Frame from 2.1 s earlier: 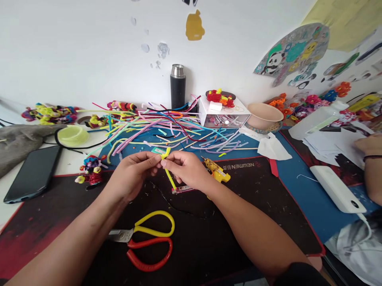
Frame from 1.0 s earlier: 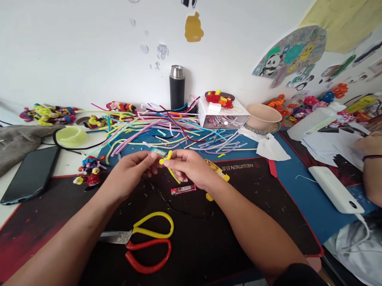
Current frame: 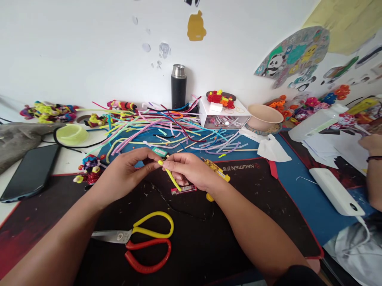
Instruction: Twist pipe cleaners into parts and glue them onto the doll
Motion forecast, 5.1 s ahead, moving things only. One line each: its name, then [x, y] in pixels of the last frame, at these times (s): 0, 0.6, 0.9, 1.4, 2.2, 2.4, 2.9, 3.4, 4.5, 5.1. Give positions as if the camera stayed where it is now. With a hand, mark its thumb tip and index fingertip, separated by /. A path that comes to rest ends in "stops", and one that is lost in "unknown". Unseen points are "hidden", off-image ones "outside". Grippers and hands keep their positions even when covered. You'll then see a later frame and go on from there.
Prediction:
short yellow pipe cleaner: [167, 169] [168, 167] [168, 168] [167, 168] [167, 172] [157, 167] [163, 161] [168, 156] [168, 158] [155, 151]
left hand: [164, 164]/[162, 165] [164, 164]/[164, 162] [164, 163]/[164, 163] [163, 162]/[163, 162] [158, 159]/[161, 162] [162, 164]/[164, 167] [164, 165]/[162, 168] [169, 164]/[164, 170] [166, 168]/[167, 173] [159, 157]/[155, 161]
right hand: [157, 165]/[166, 171] [159, 162]/[169, 168] [158, 162]/[167, 168] [157, 163]/[165, 168] [153, 167]/[164, 172] [156, 165]/[165, 172] [160, 165]/[162, 164] [163, 160]/[168, 164] [161, 159]/[168, 162] [163, 154]/[170, 159]

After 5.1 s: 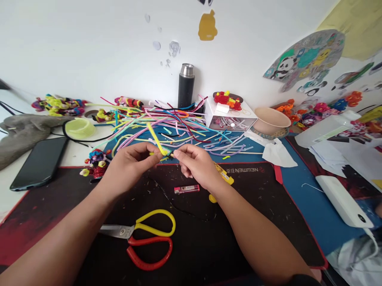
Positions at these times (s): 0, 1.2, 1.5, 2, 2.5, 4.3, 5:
short yellow pipe cleaner: [161, 149] [167, 162] [167, 166] [168, 168] [168, 168] [163, 158] [162, 161]
left hand: [165, 155]/[160, 159] [165, 160]/[165, 165] [166, 160]/[169, 163] [165, 160]/[169, 161] [166, 168]/[170, 162] [148, 143]/[155, 132] [171, 159]/[160, 165]
right hand: [169, 152]/[175, 158] [166, 161]/[168, 164] [165, 159]/[172, 166] [165, 160]/[175, 167] [165, 159]/[173, 166] [166, 159]/[161, 168] [167, 161]/[164, 168]

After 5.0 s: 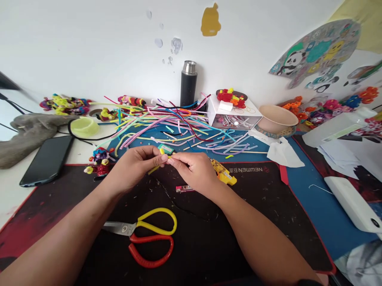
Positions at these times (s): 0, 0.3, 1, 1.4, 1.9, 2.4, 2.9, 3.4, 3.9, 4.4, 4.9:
left hand: [173, 158]/[162, 164] [177, 160]/[159, 172] [165, 164]/[166, 159] [166, 165]/[166, 163] [167, 166]/[165, 166] [170, 158]/[168, 155] [164, 159]/[164, 153] [168, 162]/[164, 163] [163, 158]/[162, 163] [165, 164]/[167, 160] [171, 162]/[159, 167]
right hand: [168, 159]/[166, 167] [170, 161]/[170, 166] [167, 159]/[165, 168] [167, 162]/[168, 173] [165, 164]/[165, 173] [164, 167]/[158, 175] [167, 159]/[163, 168] [167, 161]/[164, 168] [168, 157]/[164, 166] [166, 160]/[166, 170] [164, 166]/[163, 174]

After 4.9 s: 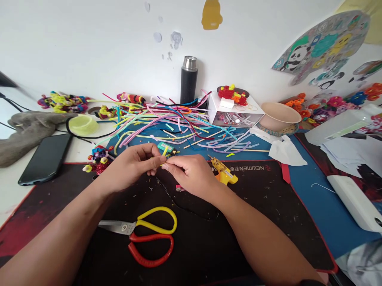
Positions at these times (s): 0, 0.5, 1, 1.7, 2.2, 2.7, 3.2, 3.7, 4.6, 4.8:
left hand: [171, 160]/[159, 165] [159, 150]/[154, 143] [160, 156]/[169, 152] [167, 158]/[168, 157] [166, 157]/[167, 154] [168, 165]/[172, 157] [155, 158]/[160, 150] [170, 166]/[170, 159] [165, 166]/[168, 163] [166, 168]/[165, 165]
right hand: [164, 164]/[163, 172] [168, 156]/[164, 164] [166, 156]/[164, 166] [167, 158]/[164, 166] [167, 158]/[165, 167] [167, 157]/[165, 166] [166, 158]/[165, 170] [164, 160]/[167, 169] [165, 159]/[166, 170] [161, 163]/[166, 175]

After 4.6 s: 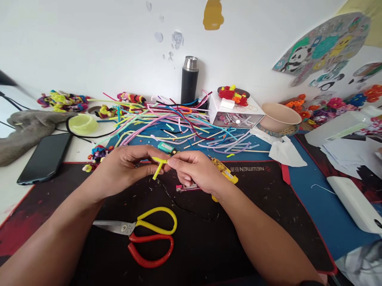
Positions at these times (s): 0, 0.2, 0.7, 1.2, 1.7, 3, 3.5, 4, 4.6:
short yellow pipe cleaner: [161, 163] [160, 165] [161, 159] [164, 154] [165, 157] [162, 160] [163, 157] [162, 161] [160, 165]
left hand: [165, 166]/[169, 163] [167, 168]/[166, 166] [172, 164]/[164, 165] [156, 150]/[154, 142] [160, 158]/[170, 156] [171, 161]/[165, 159] [160, 163]/[167, 156] [165, 165]/[165, 162] [167, 160]/[169, 150]
right hand: [166, 159]/[167, 171] [162, 163]/[166, 175] [162, 166]/[166, 178] [167, 157]/[164, 166] [165, 157]/[165, 168] [167, 160]/[166, 170] [167, 157]/[162, 165] [167, 159]/[167, 170] [163, 166]/[161, 174]

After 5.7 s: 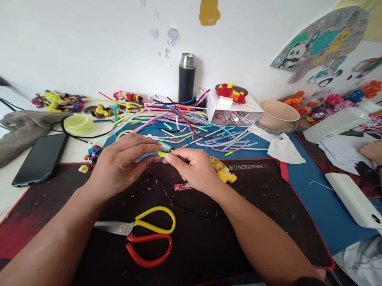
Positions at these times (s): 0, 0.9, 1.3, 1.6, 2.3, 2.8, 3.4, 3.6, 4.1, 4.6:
left hand: [158, 157]/[165, 155] [152, 153]/[160, 152] [156, 154]/[163, 151] [156, 153]/[163, 153] [161, 156]/[164, 157] [166, 158]/[163, 155] [162, 160]/[164, 156] [163, 157]/[159, 160] [161, 152]/[162, 149] [156, 153]/[159, 150]

